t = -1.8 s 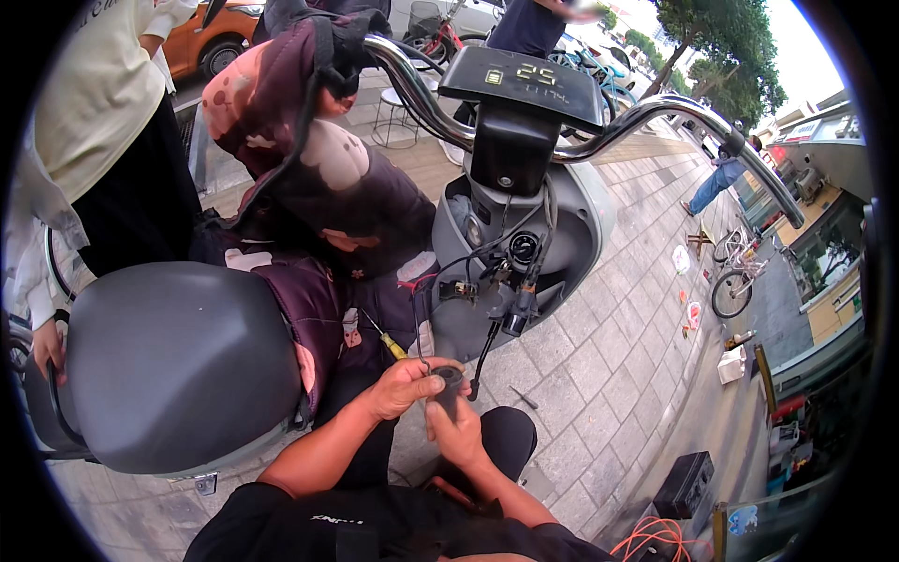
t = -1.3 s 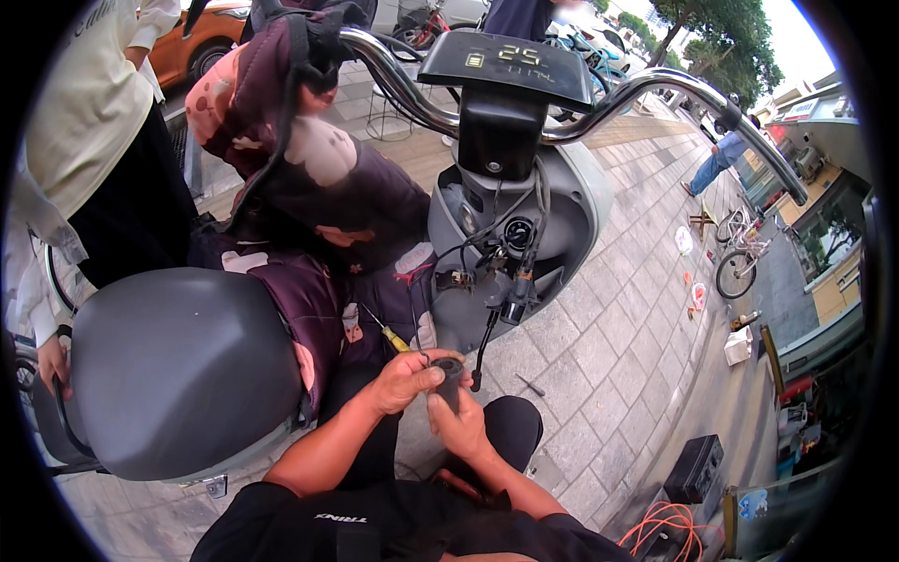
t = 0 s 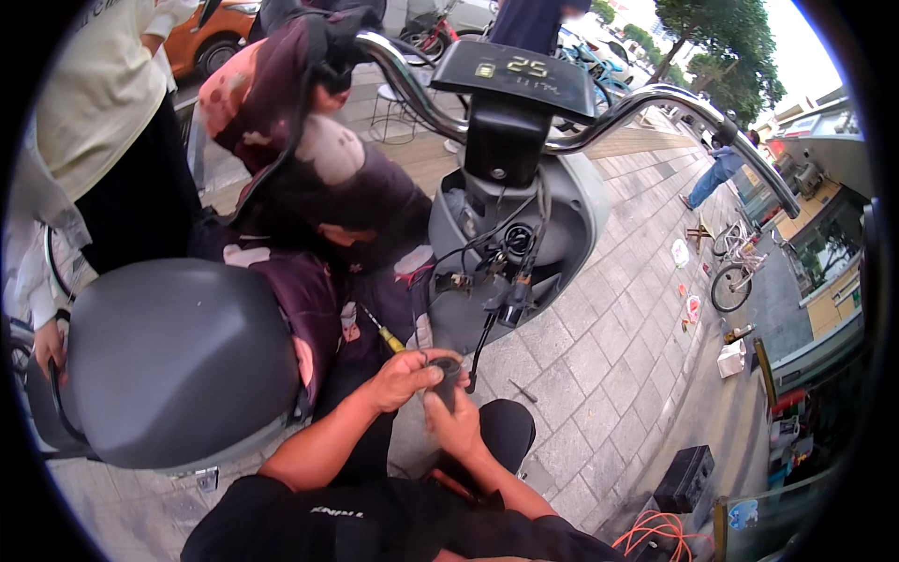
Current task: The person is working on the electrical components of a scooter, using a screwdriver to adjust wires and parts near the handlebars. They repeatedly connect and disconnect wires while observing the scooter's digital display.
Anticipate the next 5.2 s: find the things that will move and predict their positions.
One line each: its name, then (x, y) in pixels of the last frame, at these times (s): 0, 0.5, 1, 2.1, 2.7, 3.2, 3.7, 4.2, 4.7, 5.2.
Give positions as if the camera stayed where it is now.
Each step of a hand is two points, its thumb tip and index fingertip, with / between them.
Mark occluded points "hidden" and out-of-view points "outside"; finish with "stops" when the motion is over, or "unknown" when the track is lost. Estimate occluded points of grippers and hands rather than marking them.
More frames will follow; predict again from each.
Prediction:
black throttle grip with cable: (444, 384) (445, 385) (447, 386) (444, 398) (440, 393) (419, 385) (395, 376) (396, 353) (405, 358) (406, 357)
left hand: (438, 373)/(460, 364) (441, 375)/(462, 362) (442, 376)/(462, 365) (419, 362)/(459, 359) (422, 352)/(452, 355) (401, 325)/(442, 346) (387, 331)/(428, 335) (395, 313)/(429, 320) (410, 320)/(441, 330) (411, 321)/(437, 331)
right hand: (430, 395)/(430, 399) (430, 399)/(430, 397) (433, 397)/(432, 405) (462, 399)/(426, 403) (447, 393)/(420, 396) (539, 413)/(567, 360) (596, 442)/(599, 431) (555, 480)/(550, 475) (552, 495)/(552, 495) (468, 520)/(467, 519)

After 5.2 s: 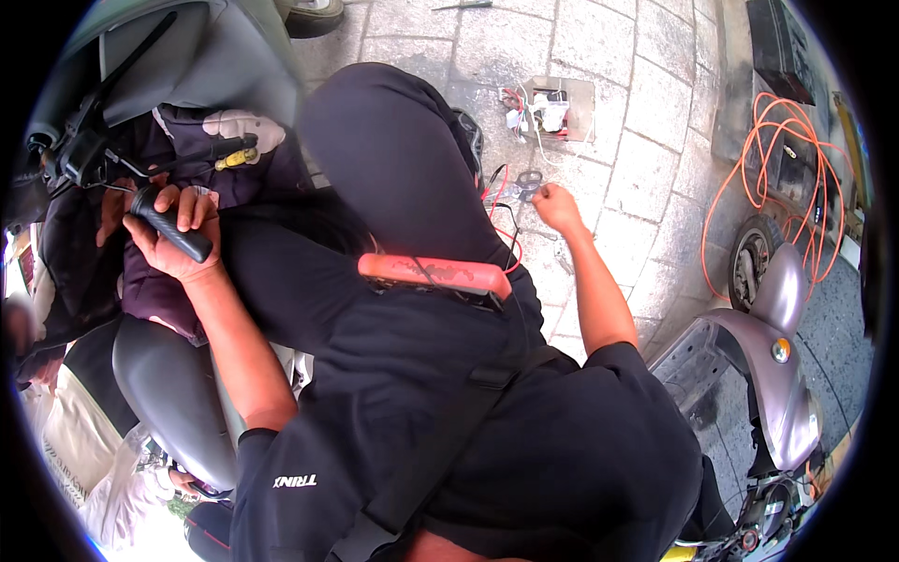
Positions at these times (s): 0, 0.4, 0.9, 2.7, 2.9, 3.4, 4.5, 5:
black throttle grip with cable: (170, 225) (171, 226) (178, 227) (179, 211) (188, 207) (193, 188) (114, 173) (131, 179)
gray-handled scissors: (525, 191) (516, 191) (519, 210) (142, 51) (179, 254) (182, 267) hidden hidden
left hand: (125, 225)/(160, 170) (126, 222)/(159, 173) (133, 224)/(163, 166) (186, 234)/(166, 193) (191, 228)/(171, 189) (196, 217)/(181, 179) (83, 206)/(109, 81) (80, 204)/(95, 123)
right hand: (538, 196)/(539, 193) (527, 202)/(522, 172) (527, 219)/(531, 206) (134, 315)/(68, 264) (212, 258)/(175, 216) (201, 240)/(173, 207) (364, 22)/(380, 15) (140, 145)/(170, 175)

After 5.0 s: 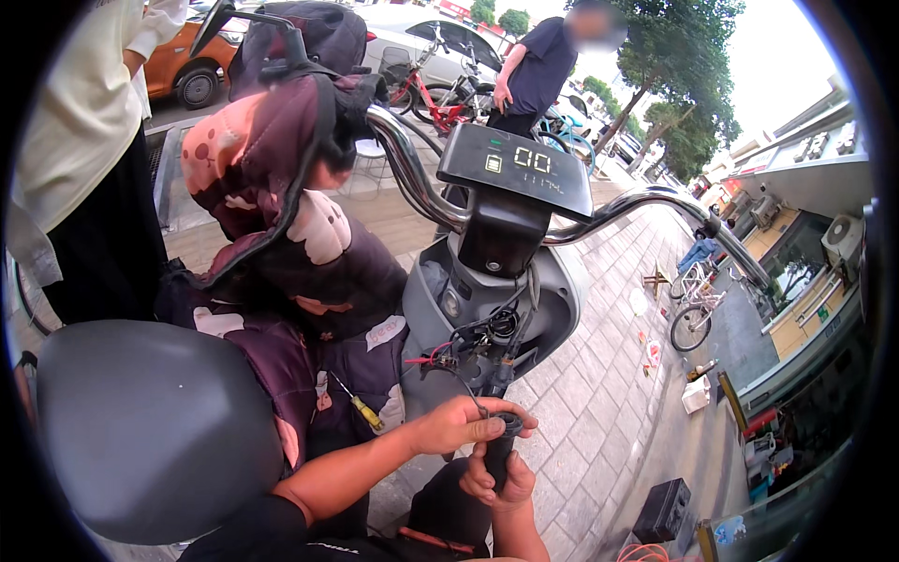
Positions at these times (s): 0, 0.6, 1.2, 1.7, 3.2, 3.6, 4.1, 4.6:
left hand: (505, 427)/(530, 419) (518, 437)/(536, 422) (518, 436)/(533, 422) (518, 435)/(534, 421) (508, 435)/(530, 422) (503, 443)/(533, 433) (500, 445)/(533, 434) (495, 443)/(532, 436)
right hand: (525, 454)/(482, 456) (506, 461)/(496, 464) (502, 458)/(498, 461) (503, 458)/(496, 457) (498, 464)/(495, 449) (517, 480)/(479, 463) (513, 480)/(477, 463) (527, 480)/(478, 468)

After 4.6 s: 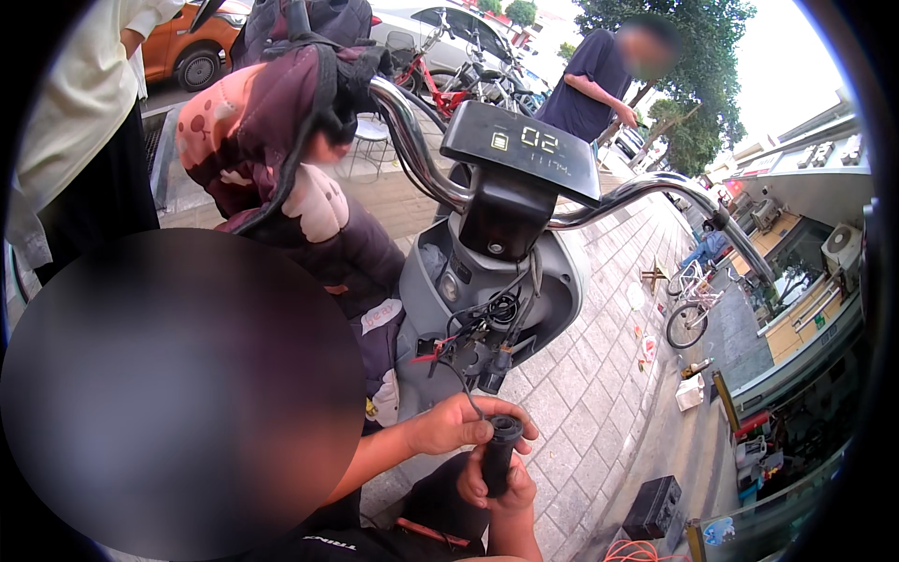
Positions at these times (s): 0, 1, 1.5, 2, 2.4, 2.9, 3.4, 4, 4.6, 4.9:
black throttle grip with cable: (499, 455) (503, 437) (502, 438) (500, 444) (473, 433) (470, 443) (475, 441) (454, 466) (469, 460) (476, 457)
left hand: (491, 432)/(529, 426) (510, 422)/(527, 414) (509, 422)/(527, 415) (505, 434)/(527, 424) (466, 403)/(506, 410) (472, 408)/(509, 416) (482, 411)/(514, 416) (482, 418)/(515, 405) (483, 435)/(513, 422) (486, 435)/(515, 423)
right hand: (522, 472)/(473, 458) (487, 455)/(482, 442) (486, 454)/(482, 439) (475, 463)/(476, 459) (538, 440)/(542, 429) (602, 430)/(605, 424) (561, 298)/(572, 268) (205, 168)/(225, 145) (202, 157)/(218, 124) (150, 205)/(149, 141)

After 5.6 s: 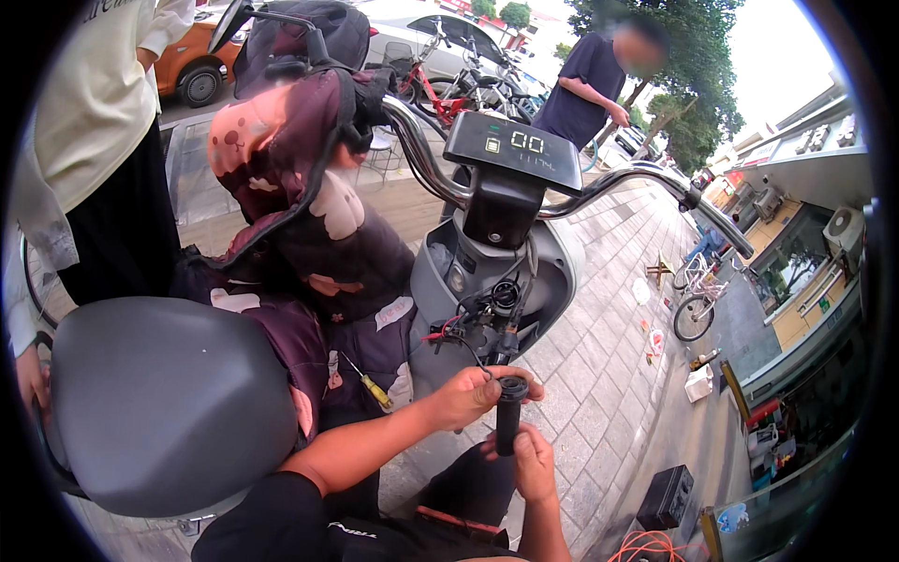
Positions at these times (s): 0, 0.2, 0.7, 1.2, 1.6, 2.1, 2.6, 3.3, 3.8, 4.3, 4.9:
black throttle grip with cable: (508, 414) (511, 421) (510, 414) (511, 416) (510, 416) (509, 416) (510, 418) (509, 417) (506, 416) (502, 427) (486, 436)
left hand: (496, 389)/(535, 382) (491, 385)/(535, 384) (507, 384)/(530, 382) (511, 389)/(532, 384) (511, 389)/(532, 385) (510, 389)/(531, 385) (510, 390)/(531, 384) (508, 391)/(530, 383) (499, 388)/(528, 386) (485, 391)/(531, 397) (470, 417)/(516, 421)
right hand: (523, 434)/(506, 427) (529, 440)/(489, 434) (495, 436)/(493, 424) (489, 436)/(501, 424) (489, 437)/(500, 425) (488, 437)/(501, 425) (489, 437)/(501, 425) (489, 436)/(501, 425) (491, 442)/(495, 425) (521, 445)/(482, 435) (522, 451)/(507, 444)

